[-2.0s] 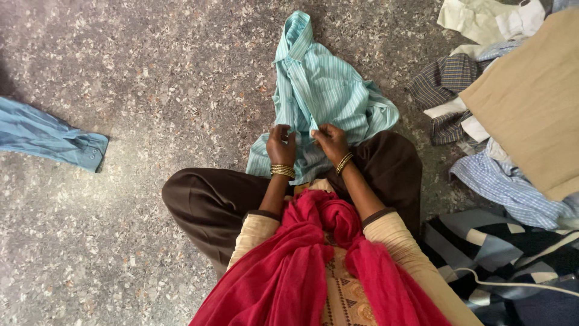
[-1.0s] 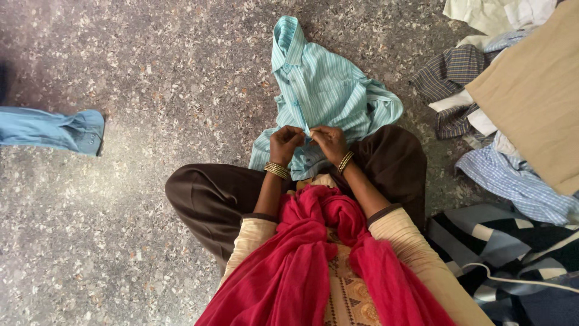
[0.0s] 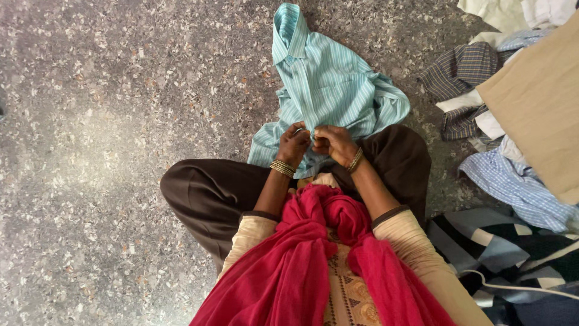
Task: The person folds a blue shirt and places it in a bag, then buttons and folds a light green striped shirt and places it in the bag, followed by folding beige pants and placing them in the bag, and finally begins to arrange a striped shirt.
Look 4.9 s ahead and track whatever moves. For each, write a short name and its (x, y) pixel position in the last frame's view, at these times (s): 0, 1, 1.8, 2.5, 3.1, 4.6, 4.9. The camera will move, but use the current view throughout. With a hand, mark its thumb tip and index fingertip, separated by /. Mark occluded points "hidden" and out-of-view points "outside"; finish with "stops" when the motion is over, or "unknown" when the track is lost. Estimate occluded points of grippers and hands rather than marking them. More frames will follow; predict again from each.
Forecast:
left hand: (306, 133)/(305, 126) (311, 107)/(305, 107) (307, 118)/(306, 116) (308, 121)/(306, 116) (315, 125)/(313, 121) (309, 122)/(310, 119) (304, 123)/(302, 122)
right hand: (319, 131)/(317, 133) (315, 109)/(319, 106) (314, 122)/(314, 119) (314, 124)/(315, 119) (317, 117)/(317, 114) (316, 120)/(316, 117) (319, 123)/(318, 119)

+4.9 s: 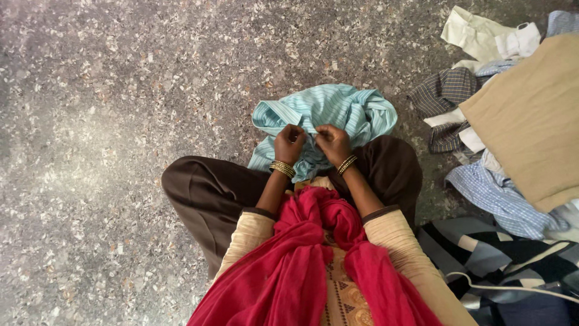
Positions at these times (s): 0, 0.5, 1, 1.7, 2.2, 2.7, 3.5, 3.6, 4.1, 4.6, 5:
light green striped shirt: (326, 114) (327, 113) (329, 114) (329, 114) (316, 120) (311, 148) (317, 116) (301, 111) (349, 147) (395, 19) (302, 60)
left hand: (304, 133)/(302, 132) (309, 134)/(308, 132) (310, 133)/(311, 130) (307, 138)/(303, 129) (284, 127)/(279, 120) (285, 129)/(286, 123) (229, 81)/(229, 74) (203, 59)/(201, 53) (269, 171)/(279, 160) outside (207, 51)/(190, 37)
right hand: (318, 134)/(317, 131) (315, 135)/(317, 132) (326, 129)/(318, 130) (314, 141)/(314, 136) (312, 111)/(330, 88) (311, 125)/(309, 116) (395, 41)/(401, 28) (355, 117)/(353, 78) (444, 71)/(440, 56) (558, 16)/(569, 8) (275, 152)/(272, 122)

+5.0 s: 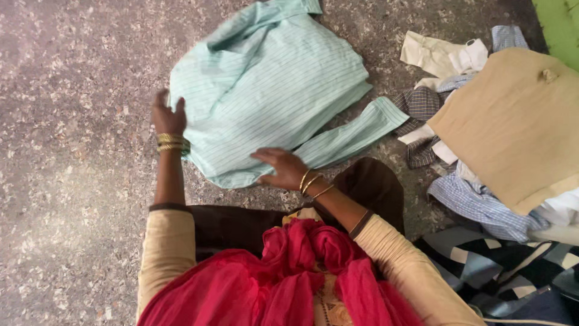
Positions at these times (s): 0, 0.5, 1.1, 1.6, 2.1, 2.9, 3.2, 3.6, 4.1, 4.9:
light green striped shirt: (271, 95) (254, 84) (259, 102) (282, 132) (273, 131) (266, 128) (268, 124) (267, 142) (271, 128) (285, 120)
left hand: (183, 98)/(166, 87) (269, 180)/(264, 158) (242, 194)/(233, 173) (249, 158)/(230, 132) (249, 114)/(236, 93) (309, 125)/(298, 99) (273, 127)/(259, 105) (222, 131)/(200, 116) (233, 89)/(211, 74) (221, 159)/(201, 134)
right hand: (257, 184)/(250, 155) (273, 169)/(271, 163) (343, 136)/(344, 130) (330, 130)/(339, 101) (323, 96)/(333, 82) (367, 125)/(376, 127) (372, 153)/(383, 155) (316, 93)/(328, 74) (306, 76)/(320, 58) (365, 150)/(374, 126)

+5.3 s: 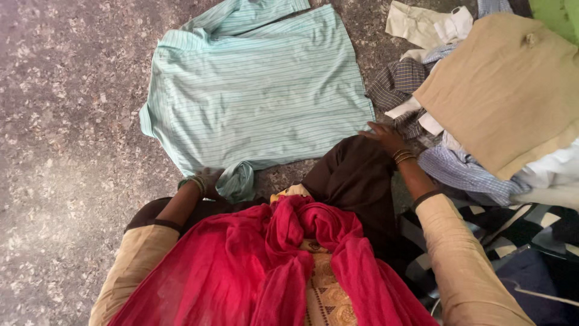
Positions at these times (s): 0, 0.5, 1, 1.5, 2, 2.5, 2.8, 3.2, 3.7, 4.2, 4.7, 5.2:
light green striped shirt: (262, 100) (275, 95) (273, 86) (268, 89) (268, 83) (265, 79) (263, 80) (268, 87) (267, 92) stops
left hand: (227, 203)/(227, 170) (232, 179)/(223, 176) (194, 116)/(188, 117) (232, 166)/(218, 130) (222, 134)/(220, 135) (254, 126)/(243, 114) (219, 130)/(202, 114) (200, 132)/(197, 129) (209, 151)/(203, 140) (206, 140)/(201, 137) (202, 126)/(202, 130) (237, 121)/(215, 104)
right hand: (370, 141)/(360, 131) (388, 133)/(381, 128) (371, 91)/(377, 89) (326, 134)/(332, 103) (285, 119)/(288, 107) (287, 112)/(289, 112) (320, 75)/(321, 74) (366, 67)/(362, 62) (335, 109)/(340, 92) (348, 114)/(361, 99) (361, 89)/(367, 90) (329, 102)/(342, 81)

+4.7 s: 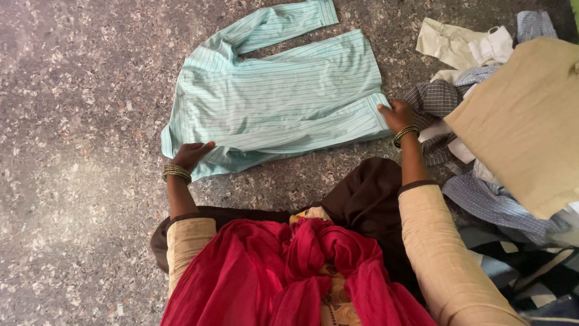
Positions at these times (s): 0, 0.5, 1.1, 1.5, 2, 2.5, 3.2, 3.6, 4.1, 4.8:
light green striped shirt: (279, 104) (278, 107) (280, 123) (277, 133) (276, 139) (277, 149) (278, 147) (270, 146) (281, 150) (279, 152)
left hand: (212, 145)/(211, 147) (249, 141)/(226, 123) (257, 167)/(246, 149) (224, 100)/(209, 81) (198, 103)/(190, 104) (200, 172)/(198, 165) (250, 75)/(224, 59) (331, 114)/(331, 92) (230, 153)/(237, 126) (192, 160)/(194, 164)
right hand: (378, 106)/(384, 106) (345, 120)/(358, 98) (333, 147)/(336, 133) (337, 88)/(337, 69) (344, 84)/(344, 78) (371, 134)/(359, 129) (327, 125)/(328, 114) (356, 88)/(345, 86) (333, 136)/(341, 109) (392, 105)/(389, 104)

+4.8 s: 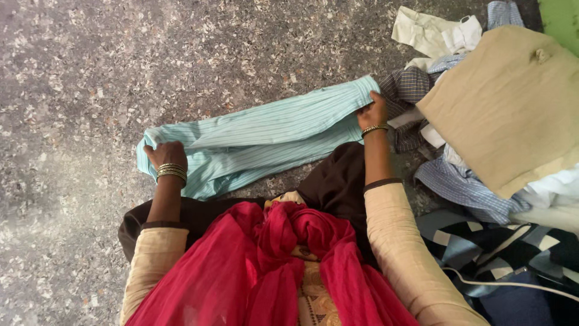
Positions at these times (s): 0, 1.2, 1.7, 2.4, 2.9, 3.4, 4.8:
light green striped shirt: (262, 140) (264, 114) (259, 109) (244, 121) (237, 122) (258, 114) (266, 123)
left hand: (176, 151)/(178, 155) (240, 133)/(214, 110) (254, 123)/(233, 100) (261, 148)/(242, 123) (280, 154)/(261, 119) (288, 153)/(264, 119) (268, 135)/(248, 112)
right hand: (372, 90)/(369, 89) (281, 115)/(289, 87) (340, 81)/(373, 74) (319, 96)/(345, 78) (333, 82)/(353, 87) (333, 77)/(343, 75) (266, 143)/(266, 116)

